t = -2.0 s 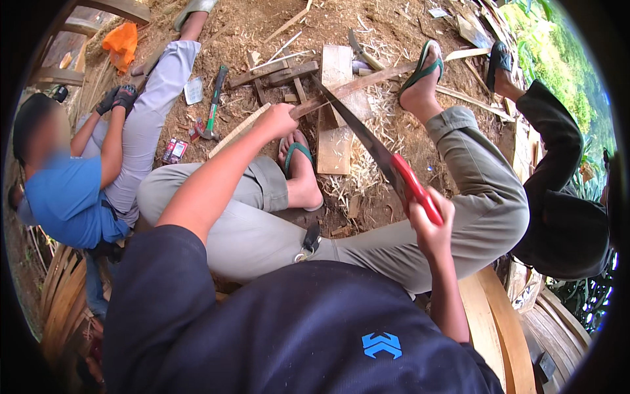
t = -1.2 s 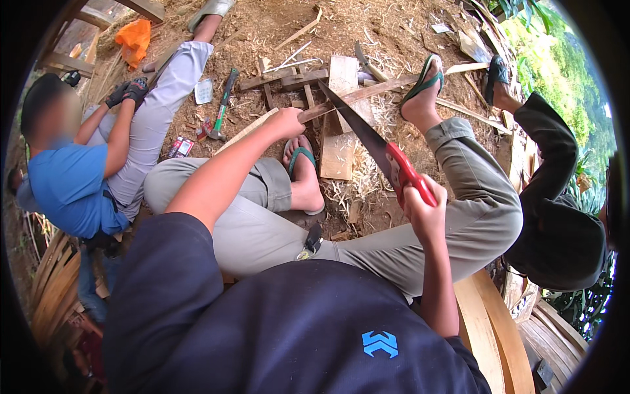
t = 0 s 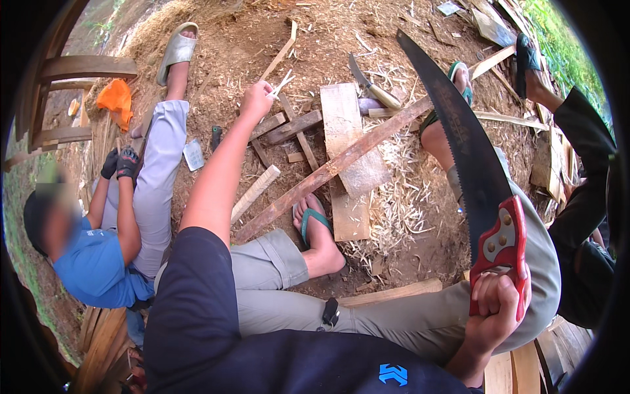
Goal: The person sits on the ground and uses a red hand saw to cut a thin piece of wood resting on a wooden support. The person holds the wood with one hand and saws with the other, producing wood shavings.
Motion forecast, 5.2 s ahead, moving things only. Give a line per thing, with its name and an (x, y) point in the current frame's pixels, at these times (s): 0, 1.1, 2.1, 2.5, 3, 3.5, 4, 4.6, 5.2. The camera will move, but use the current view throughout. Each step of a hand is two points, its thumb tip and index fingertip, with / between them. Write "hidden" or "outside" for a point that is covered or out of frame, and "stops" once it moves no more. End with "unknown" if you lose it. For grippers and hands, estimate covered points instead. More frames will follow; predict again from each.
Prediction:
red-handled hand saw: (482, 182) (480, 187) (482, 195) (481, 194) (479, 193) (479, 193) (480, 193) (483, 200) (475, 200)
pair of thin pale sticks: (281, 85) (280, 87) (284, 123) (282, 115) (278, 100) (255, 68) (254, 81) (243, 90) (201, 167)
thick wooden hand plane with crossbar: (294, 127) (294, 127) (294, 127) (294, 127) (293, 109) (274, 72) (284, 88) stops
slim wooden hand plane with crossbar: (260, 130) (260, 130) (260, 130) (260, 130) (237, 129) (243, 100) (252, 95) (240, 102) (240, 102)
left hand: (274, 95)/(270, 93) (277, 97)/(273, 96) (286, 143)/(278, 122) (287, 138)/(274, 117) (280, 122)/(269, 98) (267, 90)/(249, 68) (251, 105)/(246, 84) (242, 99)/(237, 96) (209, 164)/(208, 163)
right hand: (504, 279)/(503, 260) (501, 277)/(496, 256) (501, 287)/(493, 272) (503, 283)/(494, 270) (502, 283)/(495, 264) (500, 281)/(493, 262) (501, 281)/(496, 261) (502, 275)/(498, 272) (499, 272)/(497, 280)

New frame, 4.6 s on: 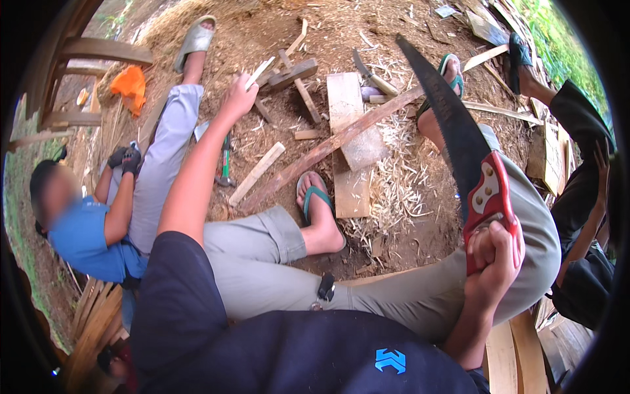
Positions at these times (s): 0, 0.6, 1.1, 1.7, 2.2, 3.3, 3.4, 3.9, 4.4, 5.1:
red-handled hand saw: (471, 153) (463, 151) (462, 151) (465, 175) (395, 235) (399, 210) (385, 201) (378, 201) (403, 219) (380, 193)
long thin wood strip: (349, 132) (349, 132) (349, 132) (349, 132) (365, 110) (360, 115) (355, 115) (357, 123) (356, 120) (355, 116)
pair of thin pale sticks: (258, 73) (212, 145) (241, 169) (245, 176) stops
left hand: (256, 84)/(251, 82) (219, 145)/(218, 145) (246, 171)/(243, 167) (287, 143)/(280, 135) (317, 151)/(313, 136) (302, 157)/(308, 144) (301, 157)/(305, 142) (303, 159)/(309, 145) (299, 162)/(305, 148) (301, 161)/(302, 147)
right hand: (498, 223)/(494, 222) (495, 220)/(494, 229) (497, 221)/(496, 237) (482, 229)/(479, 229) (418, 274)/(418, 275) (430, 254)/(426, 257) (415, 243)/(412, 246) (407, 246)/(405, 240) (433, 258)/(429, 256) (413, 237)/(411, 231)

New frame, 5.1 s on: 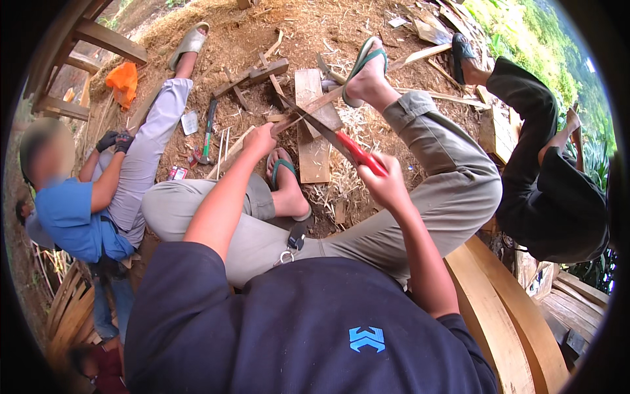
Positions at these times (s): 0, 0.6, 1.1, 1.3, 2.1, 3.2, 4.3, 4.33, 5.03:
red-handled hand saw: (335, 137) (345, 138) (320, 129) (349, 147) (345, 142) (332, 133) (358, 139) (352, 137) (348, 145)
long thin wood strip: (318, 103) (323, 103) (322, 104) (314, 106) (318, 105) (315, 108) (301, 112) (301, 112) (308, 109)
right hand: (366, 170)/(364, 170) (372, 171)/(370, 170) (345, 164)/(346, 163) (376, 177)/(371, 174) (367, 174)/(366, 172) (360, 162)/(359, 161) (393, 161)/(389, 163) (387, 156)/(385, 158) (383, 169)/(380, 172)

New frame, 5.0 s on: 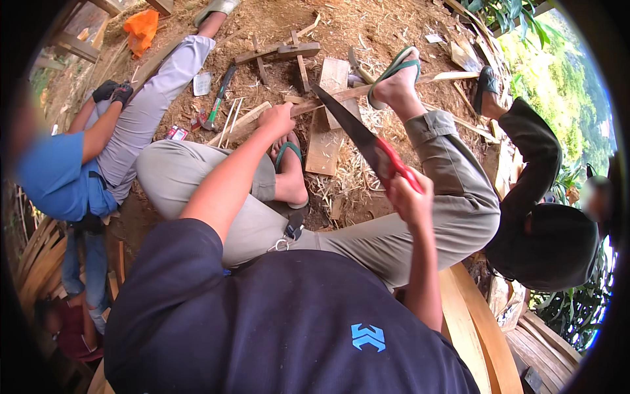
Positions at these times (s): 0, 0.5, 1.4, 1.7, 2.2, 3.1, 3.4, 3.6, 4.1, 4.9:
red-handled hand saw: (369, 144) (381, 141) (363, 129) (374, 138) (364, 119) (378, 138) (378, 142) (378, 140) (376, 143) (373, 146)
long thin wood strip: (335, 98) (326, 104) (344, 95) (345, 96) (353, 93) (347, 96) stops
right hand: (398, 176)/(394, 178) (415, 174)/(411, 173) (400, 172)/(399, 176) (407, 171)/(406, 175) (396, 163)/(396, 167) (420, 179)/(427, 168) (415, 180)/(425, 170) (414, 180)/(424, 169) (411, 184)/(419, 174) (405, 191)/(410, 182)

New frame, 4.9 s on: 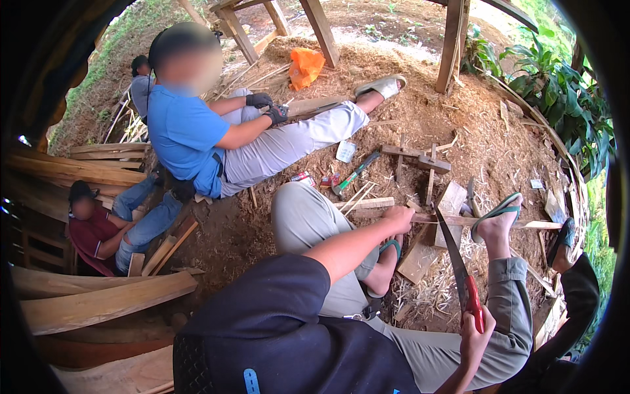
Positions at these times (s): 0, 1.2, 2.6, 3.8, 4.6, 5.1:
red-handled hand saw: (461, 271) (469, 276) (477, 273) (481, 278) (466, 279) (463, 280)
left hand: (407, 224)/(408, 218) (411, 221)/(412, 216) (407, 220)/(407, 213) (426, 229)/(434, 216) (434, 214)/(432, 212) (403, 177)/(404, 165)
right hand: (468, 316)/(474, 310) (478, 316)/(474, 318) (490, 304)/(485, 306) (479, 320)/(476, 324) (467, 320)/(464, 324) (465, 321)/(462, 325)

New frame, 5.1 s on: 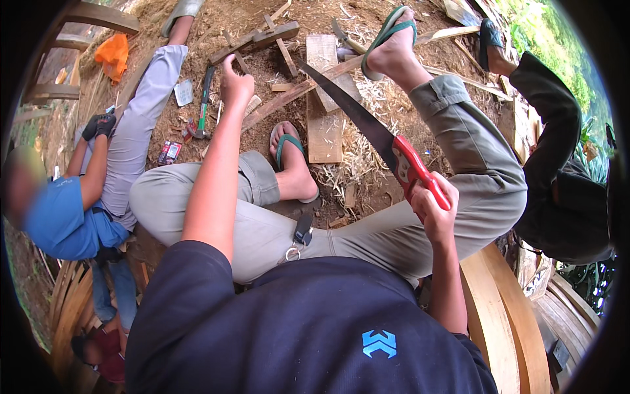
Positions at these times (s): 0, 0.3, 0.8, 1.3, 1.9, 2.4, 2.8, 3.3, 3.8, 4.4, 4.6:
red-handled hand saw: (382, 138) (380, 138) (382, 140) (380, 139) (391, 132) (378, 144) (383, 146) (377, 127) (384, 119) (357, 126) (370, 123)
left hand: (245, 73)/(238, 61) (300, 89)/(296, 84) (301, 82)/(298, 83) (290, 66)/(289, 63) (312, 89)/(305, 81) (298, 102)/(291, 94) (297, 102)/(291, 96) (287, 108)/(284, 103) stops
right hand: (418, 186)/(417, 192) (418, 188)/(417, 193) (421, 188)/(421, 194) (417, 186)/(416, 191) (427, 188)/(424, 192) (417, 195)/(415, 198) (424, 198)/(421, 202) (416, 169)/(414, 171) (428, 152)/(427, 156) (400, 169)/(396, 173) (408, 166)/(403, 165)

